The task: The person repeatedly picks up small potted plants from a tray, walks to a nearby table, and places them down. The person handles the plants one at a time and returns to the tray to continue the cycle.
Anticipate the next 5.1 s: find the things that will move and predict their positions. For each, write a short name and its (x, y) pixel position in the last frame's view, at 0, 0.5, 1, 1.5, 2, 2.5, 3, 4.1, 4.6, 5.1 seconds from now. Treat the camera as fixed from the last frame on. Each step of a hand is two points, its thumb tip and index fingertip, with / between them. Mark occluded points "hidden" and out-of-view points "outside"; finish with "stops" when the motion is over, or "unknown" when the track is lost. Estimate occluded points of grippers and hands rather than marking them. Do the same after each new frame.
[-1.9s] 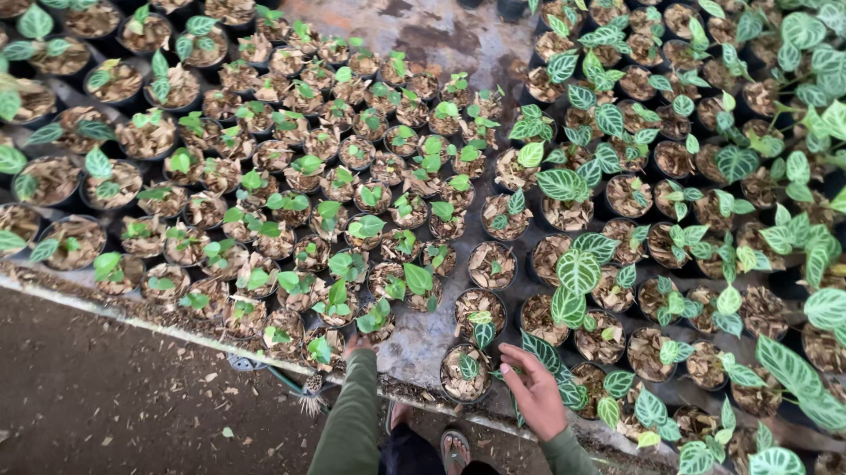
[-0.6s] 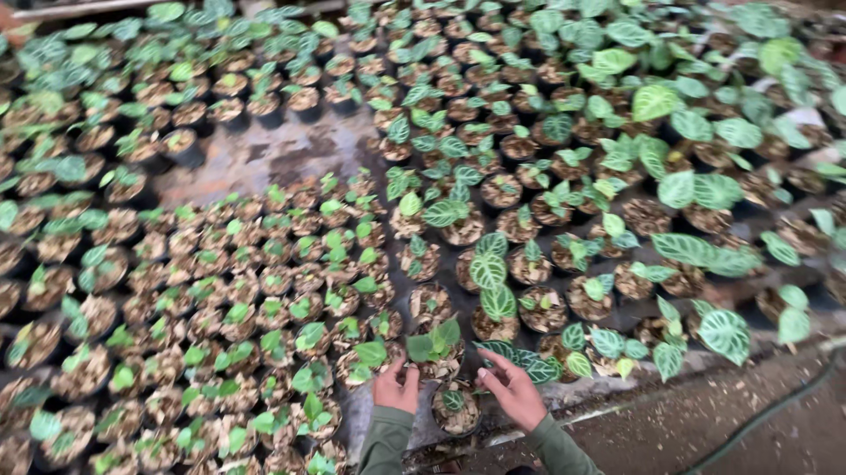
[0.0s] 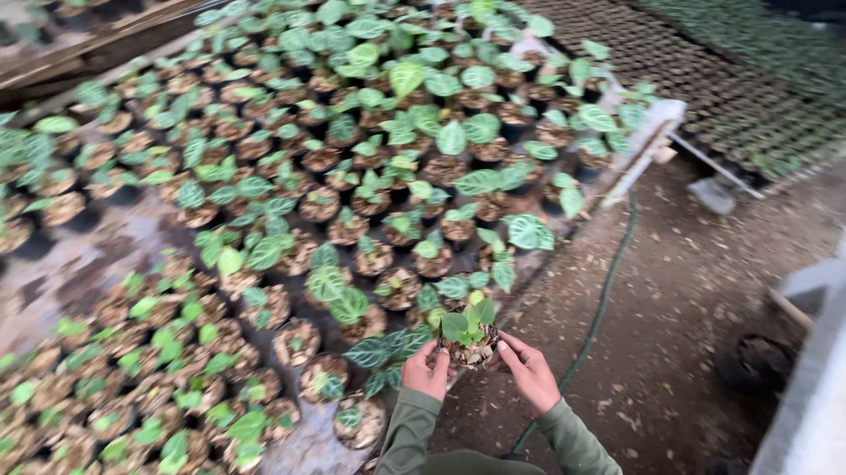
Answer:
small potted plant with several green leaves: (469, 339) (578, 368) (643, 401) (693, 394) (724, 456) outside outside outside outside outside
left hand: (444, 351)/(443, 341) (555, 372)/(553, 361) (626, 398)/(625, 376) (672, 374)/(677, 358) (721, 422)/(732, 414) outside outside outside outside outside
right hand: (503, 346)/(495, 331) (618, 389)/(613, 371) (685, 423)/(685, 409) (731, 413)/(737, 408) outside outside outside outside outside outside

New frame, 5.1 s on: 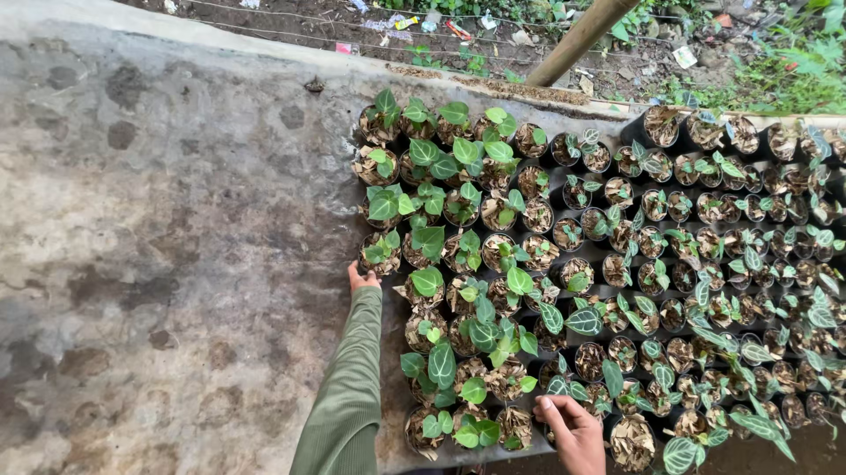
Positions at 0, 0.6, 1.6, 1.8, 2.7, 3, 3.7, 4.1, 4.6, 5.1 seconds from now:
left hand: (371, 263)/(353, 249) (361, 282)/(354, 275) outside/(365, 459) outside outside outside outside outside outside outside
right hand: (546, 403)/(539, 401) (528, 407)/(520, 402) outside outside outside outside outside outside outside outside

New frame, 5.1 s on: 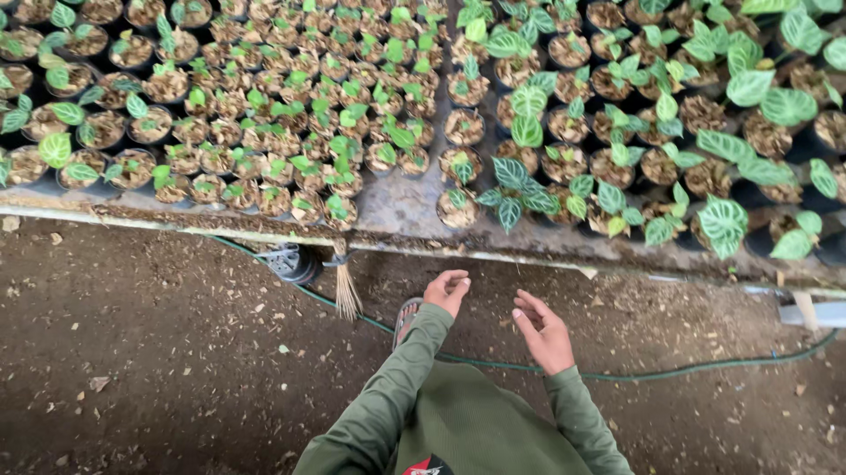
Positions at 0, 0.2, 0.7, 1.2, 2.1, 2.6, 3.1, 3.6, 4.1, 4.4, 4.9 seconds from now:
small potted plant with one large pointed leaf: (412, 160) (412, 160) (412, 160) (412, 160) (418, 160) (423, 190) (502, 219) (606, 315) (666, 396) (677, 447) outside
left hand: (465, 282)/(463, 275) (457, 262)/(455, 257) (435, 212)/(433, 210) (418, 167)/(402, 166) (413, 175)/(407, 173) (409, 207)/(409, 200) (469, 227)/(474, 218) (557, 304)/(563, 294) (590, 387)/(613, 343) (615, 436)/(653, 383) outside/(696, 466)
right hand: (518, 315)/(521, 293) (510, 291)/(514, 271) (485, 242)/(489, 228) (477, 250)/(481, 241) (483, 260)/(488, 249) (493, 265)/(495, 252) (521, 283)/(542, 257) (560, 333)/(642, 317) (586, 395)/(663, 376) (584, 429)/(672, 413) outside

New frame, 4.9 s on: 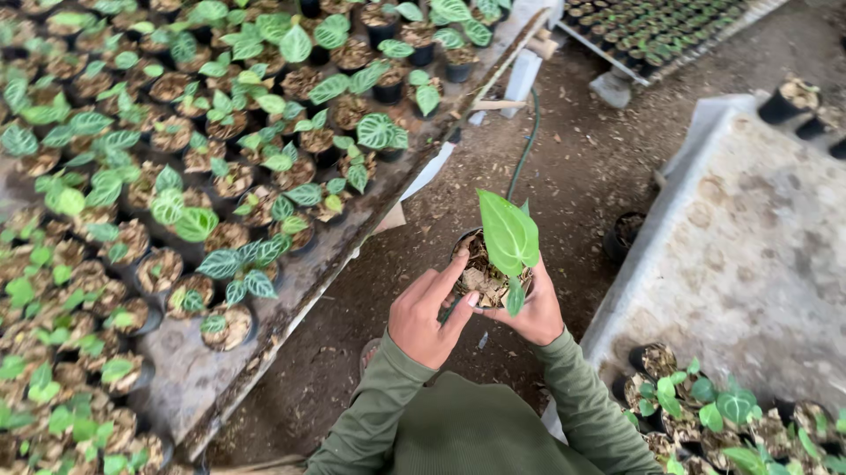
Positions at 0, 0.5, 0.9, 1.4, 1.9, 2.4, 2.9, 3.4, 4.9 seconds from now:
small potted plant with one large pointed leaf: (493, 268) (537, 233) (528, 214) (551, 232) (638, 299) (669, 355) (715, 371) (761, 398) (762, 453)
left hand: (474, 297)/(463, 248) (487, 237)/(484, 202) (488, 217)/(497, 203) (517, 228)/(529, 222) (600, 289)/(612, 290) (644, 330)/(649, 332) (695, 352)/(698, 350) (753, 384)/(757, 382) (759, 441)/(753, 436)
right hand: (477, 310)/(508, 238) (504, 264)/(565, 220) (494, 225)/(559, 205) (520, 232)/(586, 226) (610, 305)/(690, 308) (677, 399)/(705, 405) (738, 468)/(747, 474) outside outside

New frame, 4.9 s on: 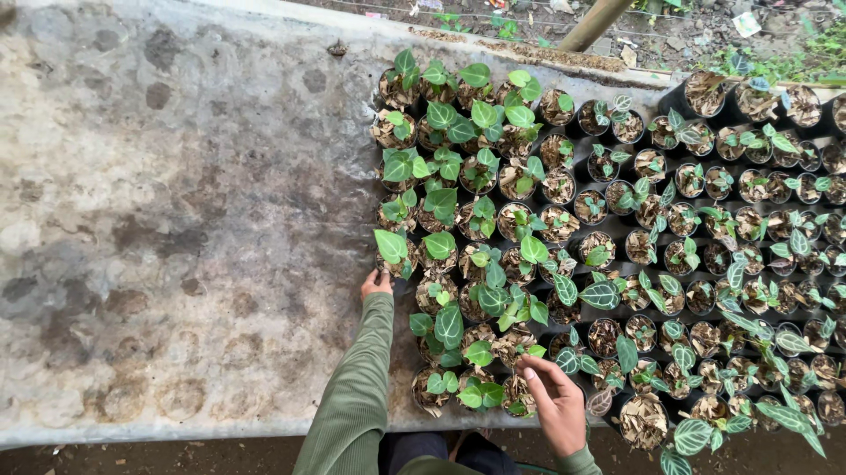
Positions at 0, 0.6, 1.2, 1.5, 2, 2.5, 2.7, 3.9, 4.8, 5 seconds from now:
left hand: (386, 265)/(379, 261) (372, 317)/(375, 324) (375, 403)/(370, 388) outside outside outside outside outside outside outside
right hand: (529, 374)/(525, 358) (525, 395)/(519, 377) outside/(517, 457) outside outside outside outside outside outside outside

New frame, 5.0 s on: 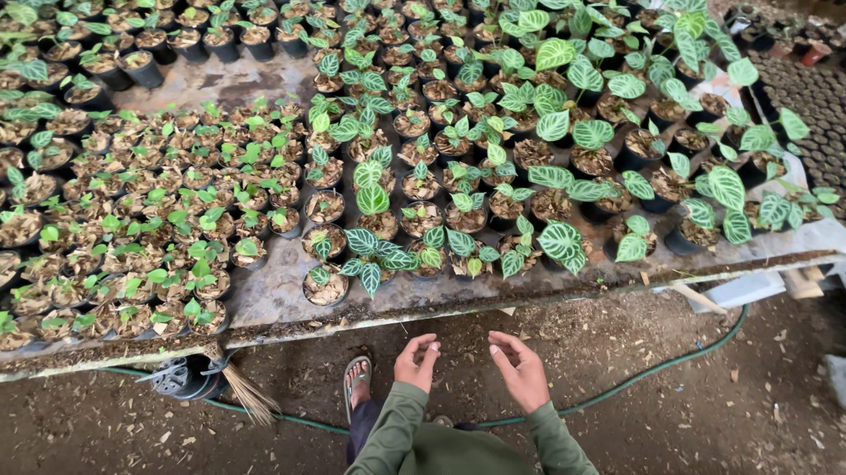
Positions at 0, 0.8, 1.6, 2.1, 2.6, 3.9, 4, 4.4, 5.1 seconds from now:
small potted plant with a heart-shaped leaf: (249, 252) (249, 252) (249, 252) (241, 265) (251, 267) (378, 242) (387, 242) (412, 255) (448, 280)
left hand: (434, 347)/(433, 337) (374, 305)/(371, 298) (282, 279)/(276, 277) (242, 277)/(238, 284) (254, 281)/(248, 282) (360, 255)/(370, 259) (365, 250)/(376, 258) (376, 255)/(389, 259) (411, 290)/(415, 269)
right hand: (494, 351)/(492, 334) (433, 296)/(431, 284) (375, 291)/(373, 283) (366, 304)/(365, 297) (357, 293)/(356, 284) (380, 285)/(408, 229) (386, 286)/(424, 228) (418, 299)/(451, 243) (443, 326)/(489, 263)

